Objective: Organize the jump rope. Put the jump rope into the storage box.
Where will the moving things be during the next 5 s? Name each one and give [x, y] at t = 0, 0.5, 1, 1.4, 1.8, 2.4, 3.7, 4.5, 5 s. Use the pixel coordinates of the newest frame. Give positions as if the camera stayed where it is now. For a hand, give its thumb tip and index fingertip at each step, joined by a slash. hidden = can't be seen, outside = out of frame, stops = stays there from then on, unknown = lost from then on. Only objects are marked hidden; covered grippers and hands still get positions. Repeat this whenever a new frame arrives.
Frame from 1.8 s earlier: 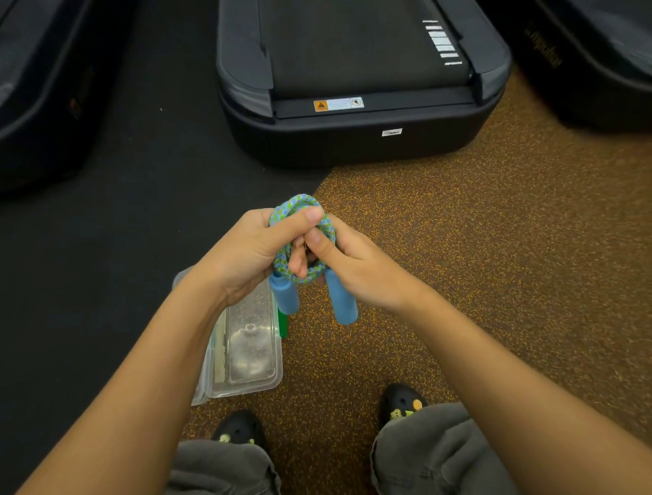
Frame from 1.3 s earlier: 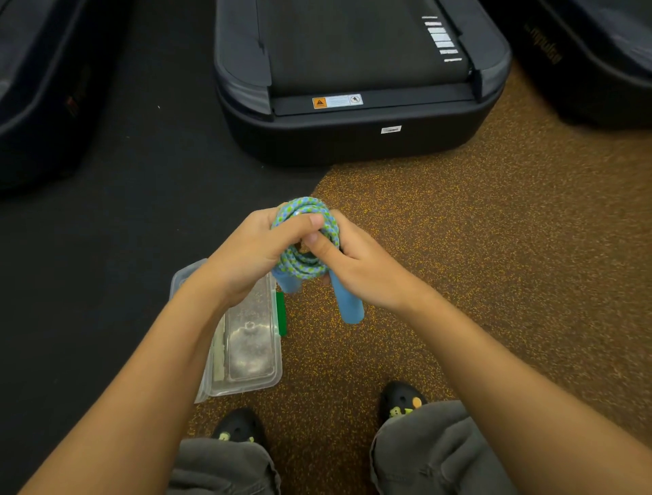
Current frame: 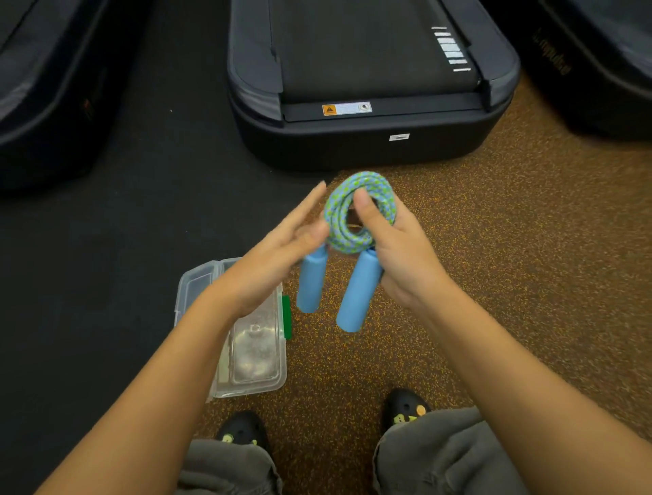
green jump rope with blue handles: [352, 233] [333, 245] [299, 246] [286, 228] [279, 254] [222, 322] [235, 314] [219, 319] [215, 323]
left hand: [337, 223]/[339, 185] [316, 211]/[348, 214] [307, 221]/[312, 211] [288, 214]/[289, 204] [300, 245]/[306, 232] [239, 318]/[230, 312] [246, 321]/[237, 322] [220, 337]/[229, 321] [152, 351]/[158, 339]
right hand: [352, 194]/[340, 190] [338, 204]/[322, 200] [320, 211]/[290, 237] [327, 224]/[335, 218] [316, 205]/[292, 219] [238, 296]/[248, 296] [247, 316]/[264, 300] [245, 314]/[254, 292] [199, 333]/[220, 316]

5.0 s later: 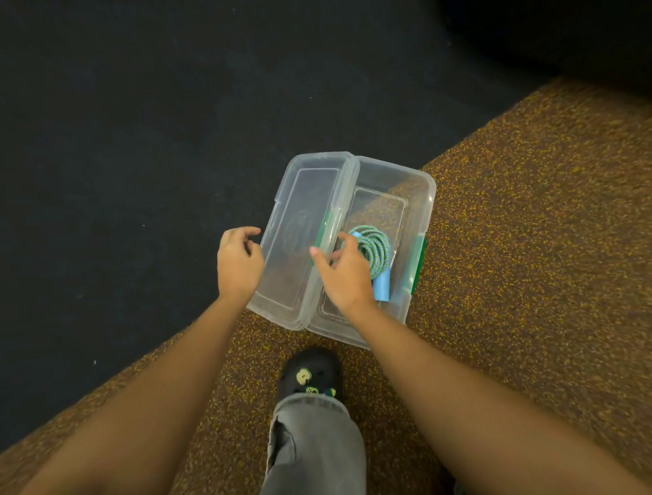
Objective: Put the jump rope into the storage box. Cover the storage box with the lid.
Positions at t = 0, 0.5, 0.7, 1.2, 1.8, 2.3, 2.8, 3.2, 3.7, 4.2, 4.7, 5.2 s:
clear plastic box lid: [302, 237] [300, 237] [306, 240] [360, 237] [371, 249] stops
left hand: [248, 242]/[256, 230] [264, 230]/[251, 221] [273, 231]/[271, 232] [307, 226]/[308, 212] [323, 241]/[330, 228] [325, 243]/[331, 234] [327, 240]/[325, 231] [327, 241]/[323, 235] [324, 241]/[325, 241] [325, 240]/[323, 244] [333, 248]/[310, 233] [316, 229]/[331, 236]
right hand: [313, 246]/[337, 231] [323, 255]/[339, 234] [327, 258]/[343, 235] [394, 262]/[415, 239] [410, 272]/[428, 252] [412, 271]/[411, 259] [406, 273]/[408, 268] [416, 268]/[417, 265] [415, 268]/[414, 267] [413, 267]/[412, 269] [402, 272]/[428, 265] [430, 253]/[412, 254]

